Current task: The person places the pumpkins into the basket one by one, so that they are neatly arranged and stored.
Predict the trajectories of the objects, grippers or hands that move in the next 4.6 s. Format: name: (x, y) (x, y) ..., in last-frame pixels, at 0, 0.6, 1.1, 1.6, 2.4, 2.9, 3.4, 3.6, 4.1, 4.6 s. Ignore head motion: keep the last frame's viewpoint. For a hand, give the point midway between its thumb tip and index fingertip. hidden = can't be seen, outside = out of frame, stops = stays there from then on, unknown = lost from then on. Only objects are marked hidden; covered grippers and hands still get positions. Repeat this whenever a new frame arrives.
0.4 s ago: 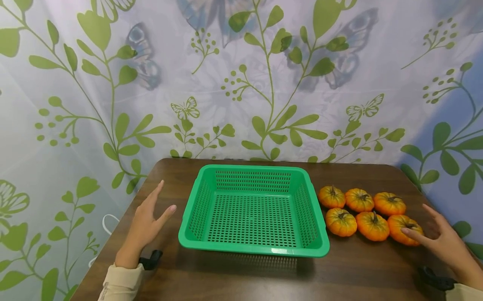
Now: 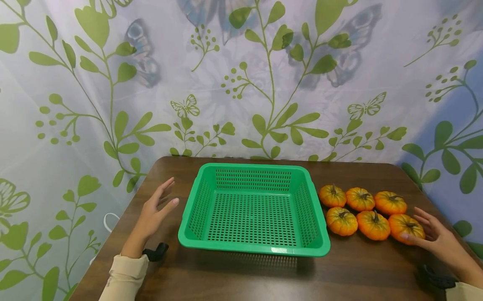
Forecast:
small orange pumpkin: (406, 229) (406, 229) (406, 229) (407, 228) (409, 228) (410, 221) (404, 217) (400, 215) (386, 210) (374, 206)
left hand: (178, 190) (188, 188) (195, 186) (205, 186) (206, 190) stops
right hand: (416, 215) (414, 220) (415, 221) (414, 220) (415, 221) (417, 216) (411, 212) (406, 211) (391, 206) (380, 204)

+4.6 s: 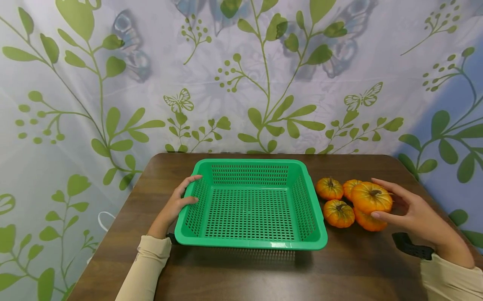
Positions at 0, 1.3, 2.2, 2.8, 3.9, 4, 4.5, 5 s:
small orange pumpkin: (371, 199) (335, 196) (315, 198) (298, 197) (272, 187) (269, 186) (254, 186) (245, 182)
right hand: (378, 196) (341, 193) (319, 195) (302, 195) (276, 185) (272, 184) (258, 184) (249, 180)

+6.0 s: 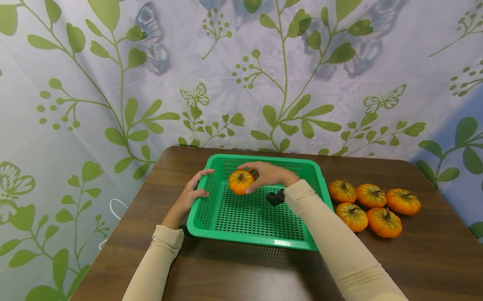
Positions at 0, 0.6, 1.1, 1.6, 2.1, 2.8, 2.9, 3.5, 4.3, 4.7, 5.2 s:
small orange pumpkin: (241, 182) (237, 186) (236, 187) stops
right hand: (245, 180) (241, 184) (239, 186) (236, 185) (235, 184) (238, 185) (238, 185) (242, 181) (241, 173) (244, 168) (251, 161)

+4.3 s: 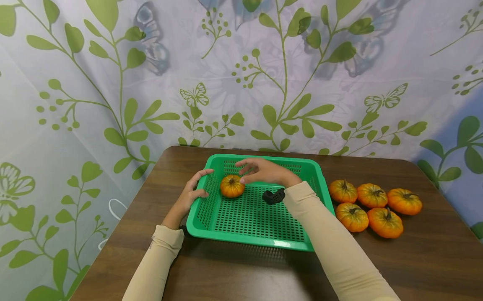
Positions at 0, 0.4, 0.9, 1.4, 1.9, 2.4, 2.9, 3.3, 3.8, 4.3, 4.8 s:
right hand: (241, 174) (244, 168) (251, 161) (258, 161) (273, 161) (288, 164) (304, 167) (312, 170) (326, 177) (339, 183) (353, 190)

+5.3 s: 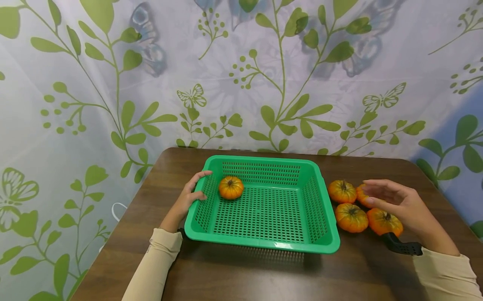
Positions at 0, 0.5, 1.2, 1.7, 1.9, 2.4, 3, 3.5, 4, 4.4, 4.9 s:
small orange pumpkin: (385, 222) (385, 222) (385, 222) (385, 222) (385, 222) (385, 222) (387, 223) (389, 224) (391, 221) (392, 217) (385, 211)
right hand: (370, 192) (383, 195) (397, 208) (398, 218) (397, 219) (394, 220) (392, 222) (394, 224) (400, 219) (400, 216) (392, 211)

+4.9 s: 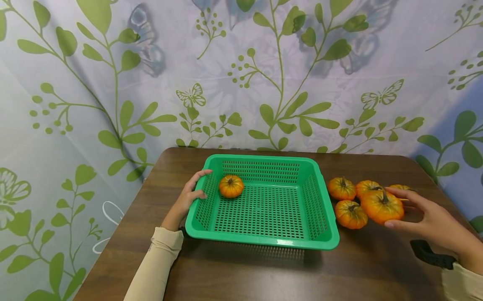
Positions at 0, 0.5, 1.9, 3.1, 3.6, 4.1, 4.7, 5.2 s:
small orange pumpkin: (382, 207) (372, 202) (336, 191) (310, 187) (300, 185) (290, 183) (280, 185) (271, 184)
right hand: (391, 207) (379, 201) (344, 191) (316, 185) (306, 184) (295, 182) (284, 185) (276, 183)

